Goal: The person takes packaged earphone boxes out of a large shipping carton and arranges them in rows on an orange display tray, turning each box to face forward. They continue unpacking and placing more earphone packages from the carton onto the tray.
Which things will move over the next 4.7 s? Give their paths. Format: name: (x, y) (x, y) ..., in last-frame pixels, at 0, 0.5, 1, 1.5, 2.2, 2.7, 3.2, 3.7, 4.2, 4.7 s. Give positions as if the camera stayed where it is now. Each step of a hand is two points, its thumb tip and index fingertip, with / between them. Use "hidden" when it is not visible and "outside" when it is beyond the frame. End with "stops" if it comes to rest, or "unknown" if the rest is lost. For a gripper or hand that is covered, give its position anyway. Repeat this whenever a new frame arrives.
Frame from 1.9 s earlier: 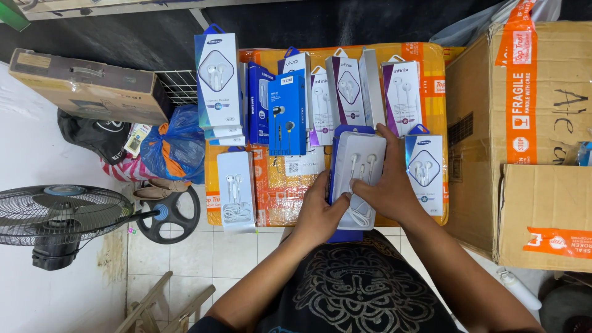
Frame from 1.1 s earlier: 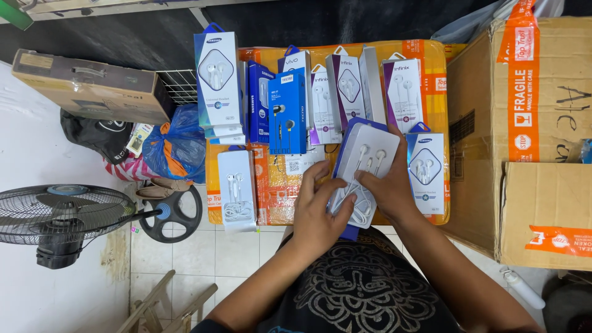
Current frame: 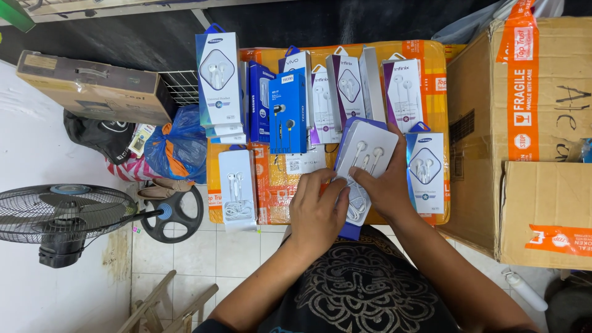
white earphone tray with blue box: (364, 174) (364, 175) (364, 176) (364, 176) (364, 177) (359, 177) (351, 172) (344, 175) (287, 192) (234, 194)
left hand: (346, 190)/(343, 180) (343, 192)/(347, 182) (346, 193)/(349, 182) (343, 195)/(349, 182) (344, 196)/(349, 184) (341, 197)/(330, 175) (339, 197)/(324, 158) (329, 192)/(317, 160) (268, 208)/(258, 181) (209, 206)/(204, 185)
right hand: (355, 172)/(387, 127) (354, 172)/(385, 127) (356, 173)/(383, 131) (356, 173)/(384, 131) (357, 174)/(383, 132) (354, 177)/(380, 129) (370, 171)/(377, 133) (357, 181)/(363, 148) (304, 196)/(301, 167) (243, 197)/(241, 170)

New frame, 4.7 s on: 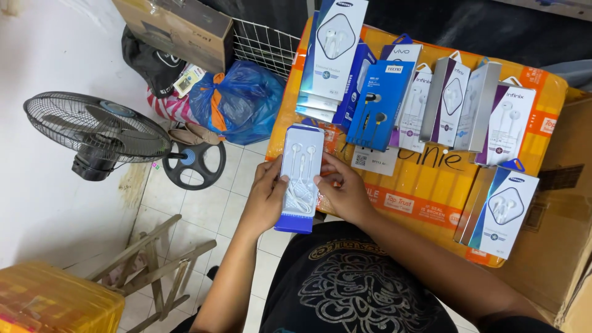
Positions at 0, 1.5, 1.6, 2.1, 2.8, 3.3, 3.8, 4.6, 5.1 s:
white and teal Samsung earphone box: (503, 212) (503, 212) (503, 212) (503, 212) (496, 221) (493, 217) (430, 174) (409, 175) (398, 178)
left hand: (284, 178)/(283, 156) (283, 162)/(280, 147) (284, 162)/(277, 147) (354, 191)/(351, 177) (483, 244)/(480, 214) (483, 240)/(482, 208) (446, 214)/(444, 187) (429, 202)/(426, 168) (412, 191)/(412, 173)
right hand: (316, 181)/(320, 153) (307, 175)/(313, 153) (309, 176)/(316, 153) (381, 192)/(386, 180) (501, 251)/(558, 244) (500, 254)/(549, 237) (464, 229)/(462, 209) (454, 215)/(477, 204) (465, 222)/(476, 190)

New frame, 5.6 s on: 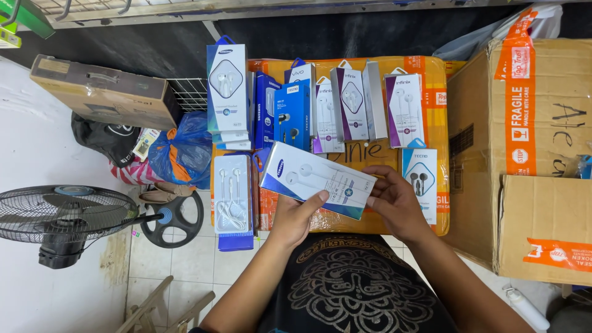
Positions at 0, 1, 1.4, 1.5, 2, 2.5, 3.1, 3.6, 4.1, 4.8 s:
white and teal Samsung earphone box: (319, 180) (325, 185) (324, 182) (323, 184) (326, 187) (319, 180) (321, 184) (330, 190) (323, 195) (300, 175)
left hand: (325, 195)/(321, 175) (331, 199)/(325, 180) (326, 196)/(323, 183) (325, 196)/(322, 183) (313, 189)/(328, 180) (313, 188)/(320, 178) (323, 200)/(317, 179) (308, 201)/(307, 168) (305, 218)/(301, 157) (274, 177)/(275, 156)
right hand: (369, 200)/(365, 171) (367, 202)/(365, 178) (370, 204)/(368, 179) (371, 204)/(370, 177) (368, 208)/(369, 180) (361, 211)/(370, 197) (368, 201)/(373, 202) (379, 193)/(387, 193) (384, 199)/(371, 187) (409, 195)/(388, 185)

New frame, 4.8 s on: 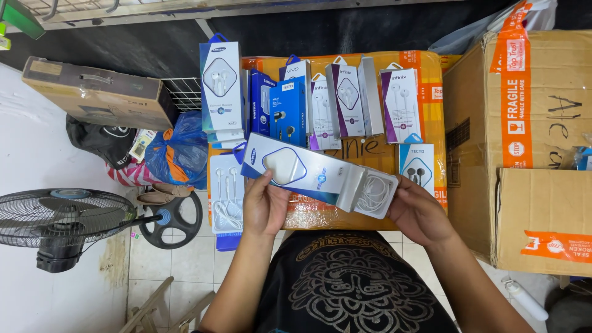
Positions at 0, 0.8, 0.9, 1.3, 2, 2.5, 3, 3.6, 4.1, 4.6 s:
white and teal Samsung earphone box: (296, 169) (280, 162) (281, 162) (337, 184) (338, 187) (344, 188) (338, 189) (342, 192) (345, 189) (347, 190)
white inner tray with white earphones: (348, 185) (390, 200) (407, 196) (374, 168) (346, 179) (350, 181) (342, 182) (345, 187) (349, 184) (350, 184)
left hand: (270, 172)/(270, 151) (249, 160)/(252, 146) (250, 159)/(253, 147) (320, 175)/(316, 162) (312, 170)/(319, 161) (319, 173)/(324, 158) (335, 189)/(320, 157) (339, 192)/(325, 159) (343, 203)/(320, 155) (343, 207)/(316, 156)
right hand: (406, 187)/(385, 178) (428, 206)/(420, 197) (445, 205)/(434, 197) (410, 192)/(403, 178) (364, 215)/(370, 185) (376, 202)/(374, 187) (364, 208)/(365, 191) (358, 191)/(367, 165) (346, 183)/(363, 143) (343, 184)/(361, 143)

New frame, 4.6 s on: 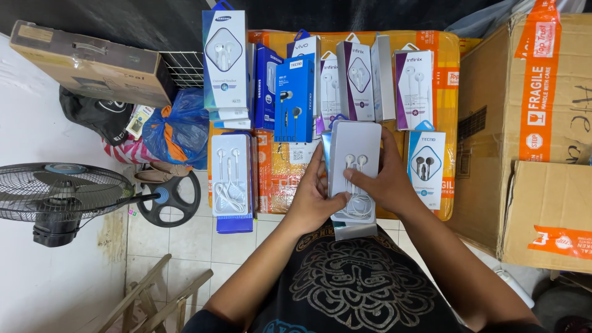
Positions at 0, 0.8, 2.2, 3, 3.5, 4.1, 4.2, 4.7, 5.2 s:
white and teal Samsung earphone box: (351, 178) (350, 176) (340, 168) (339, 169) (337, 170) (330, 172) (329, 172) (284, 184) (228, 188)
white inner tray with white earphones: (354, 172) (355, 171) (344, 159) (342, 161) (339, 163) (331, 166) (330, 167) (285, 176) (225, 179)
left hand: (346, 195)/(320, 142) (346, 195)/(322, 141) (337, 187)/(305, 139) (340, 198)/(305, 141) (339, 200)/(304, 144) (317, 175)/(301, 145) (317, 176)/(300, 144) (264, 185)/(247, 152) (196, 187)/(190, 167)
right hand: (347, 172)/(368, 129) (348, 170)/(369, 129) (356, 201)/(366, 132) (357, 196)/(362, 142) (352, 191)/(357, 149) (347, 183)/(349, 145) (346, 183)/(348, 145) (309, 185)/(303, 163) (244, 187)/(239, 168)

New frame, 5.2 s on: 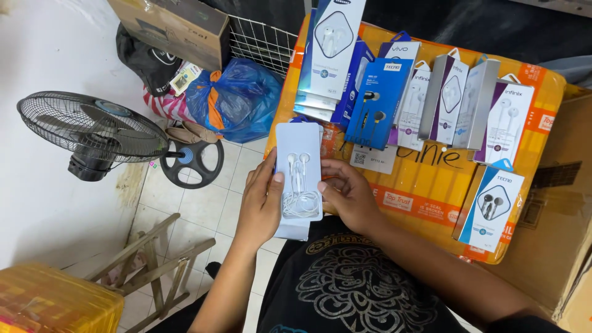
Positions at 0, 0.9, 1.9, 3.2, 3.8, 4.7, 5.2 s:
white and blue Tecno box with black earphones: (490, 209) (490, 209) (490, 209) (443, 181) (421, 172) (419, 187) (419, 190)
left hand: (281, 174)/(275, 151) (273, 162)/(277, 141) (404, 231)/(408, 209) (450, 213)/(452, 197) (434, 204)/(435, 184) (429, 201)/(431, 194) (428, 203)/(430, 197)
right hand: (320, 186)/(317, 165) (311, 186)/(312, 165) (406, 204)/(414, 191) (503, 240)/(517, 216) (460, 225)/(482, 208) (467, 232)/(483, 237) (464, 233)/(483, 239)

